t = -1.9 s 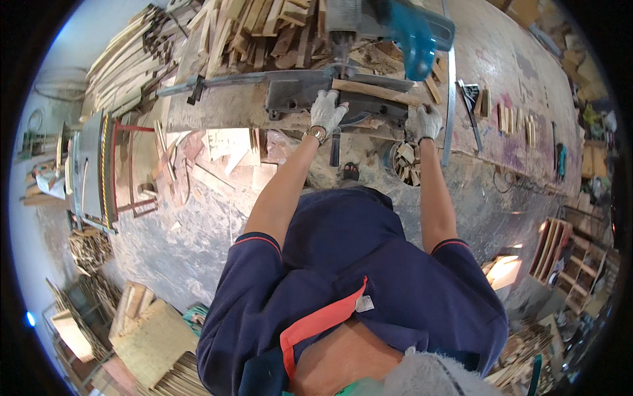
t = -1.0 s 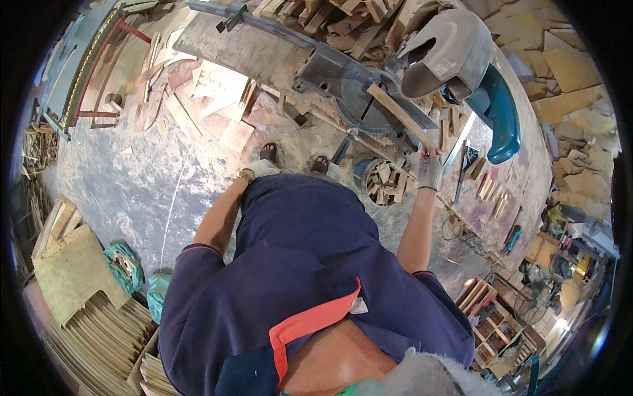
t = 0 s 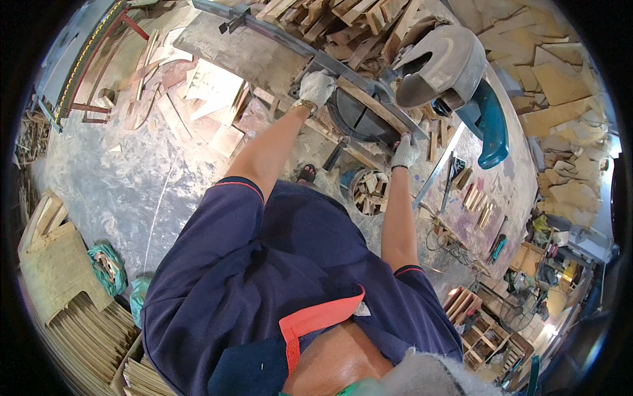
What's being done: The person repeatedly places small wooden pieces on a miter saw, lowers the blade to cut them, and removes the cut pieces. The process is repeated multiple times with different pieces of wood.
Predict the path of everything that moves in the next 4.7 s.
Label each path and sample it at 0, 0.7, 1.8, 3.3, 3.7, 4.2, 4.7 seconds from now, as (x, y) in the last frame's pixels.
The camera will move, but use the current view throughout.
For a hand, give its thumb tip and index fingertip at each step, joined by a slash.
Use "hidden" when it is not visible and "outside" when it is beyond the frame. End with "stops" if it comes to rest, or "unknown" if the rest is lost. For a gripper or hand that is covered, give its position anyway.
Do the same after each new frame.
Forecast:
miter saw head with teal handle: (462, 89) (462, 89) (462, 89) (411, 126) (406, 129) (459, 105) (484, 114)
wooden strip: (373, 105) (375, 106) (373, 109) (359, 96) (362, 96) (391, 120) (391, 120)
short wooden block: hidden hidden hidden hidden hidden (349, 98) (333, 149)
left hand: (336, 87)/(332, 84) (339, 89)/(332, 87) (343, 87)/(345, 70) (337, 93)/(343, 91) (333, 92)/(341, 89) (329, 102)/(333, 95) (314, 152)/(319, 140)
right hand: (406, 133)/(404, 132) (403, 131)/(405, 131) (410, 138)/(411, 138) (385, 175)/(401, 176) (374, 175)/(393, 172) (467, 126)/(469, 119) (359, 150)/(355, 150)

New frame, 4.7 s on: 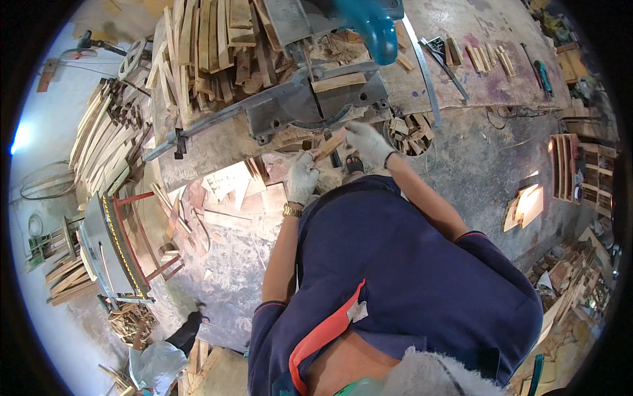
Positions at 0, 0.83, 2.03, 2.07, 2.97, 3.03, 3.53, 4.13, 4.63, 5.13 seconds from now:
wooden strip: (339, 82) (334, 85) (405, 119) (412, 118) (401, 146) (409, 135) (408, 165) (406, 180) (378, 131) (370, 135)
left hand: (320, 161)/(315, 150) (317, 164)/(309, 154) (369, 140)/(367, 138) (368, 143)/(367, 141) (367, 151)/(363, 146) (365, 150)/(361, 146) (366, 153)/(363, 148) (364, 153)/(363, 150) (380, 152)/(377, 153) (373, 149)/(372, 146)
right hand: (346, 128)/(345, 129) (357, 87)/(358, 75) (401, 133)/(404, 130) (407, 128)/(410, 126) (399, 156)/(396, 162) (404, 152)/(401, 160) (398, 166)/(395, 174) (399, 186)/(395, 192) (390, 156)/(385, 149) (382, 156)/(380, 144)

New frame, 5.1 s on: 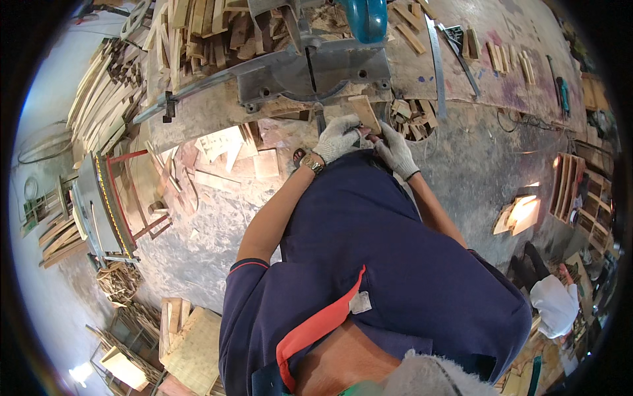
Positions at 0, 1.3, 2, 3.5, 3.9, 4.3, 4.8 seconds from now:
miter saw head with teal handle: (338, 12) (338, 12) (338, 12) (347, 45) (353, 52) stops
wooden strip: (365, 115) (320, 79) (307, 60) (311, 60) (305, 62) stops
left hand: (366, 130)/(366, 126) (298, 92)/(293, 83) (285, 72)/(282, 71) (291, 70)/(288, 69) stops
right hand: (375, 138)/(376, 126) (378, 110)/(375, 107) (492, 14)/(485, 0) (386, 93)/(402, 79) (381, 111)/(393, 95) (377, 113)/(390, 102) (377, 114)/(392, 104)

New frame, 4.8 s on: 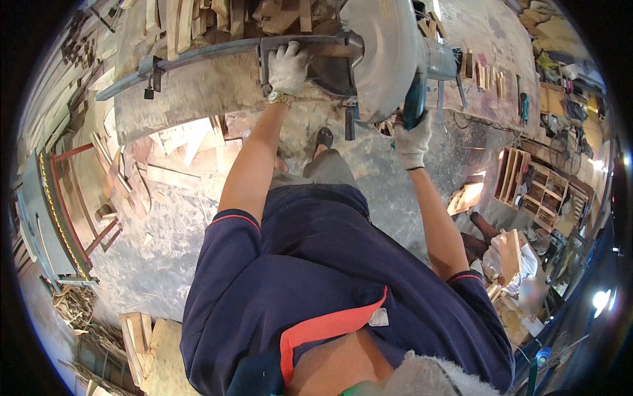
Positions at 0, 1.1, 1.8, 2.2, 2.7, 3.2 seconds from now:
miter saw head with teal handle: (401, 61) (480, 34) stops
wooden strip: (326, 49) (249, 191) (291, 168) (324, 155) (395, 126) hidden
small wood offcut: hidden (360, 56) (397, 124) hidden hidden hidden
left hand: (310, 59)/(304, 55) (246, 206)/(232, 203) (283, 178)/(269, 169) (316, 162)/(307, 148) (339, 168)/(330, 151) (301, 203)/(290, 192)
right hand: (399, 117)/(413, 110) (354, 59)/(367, 49) (390, 127)/(394, 124) (381, 127)/(383, 124) (407, 125)/(403, 128) (358, 137)/(359, 134)

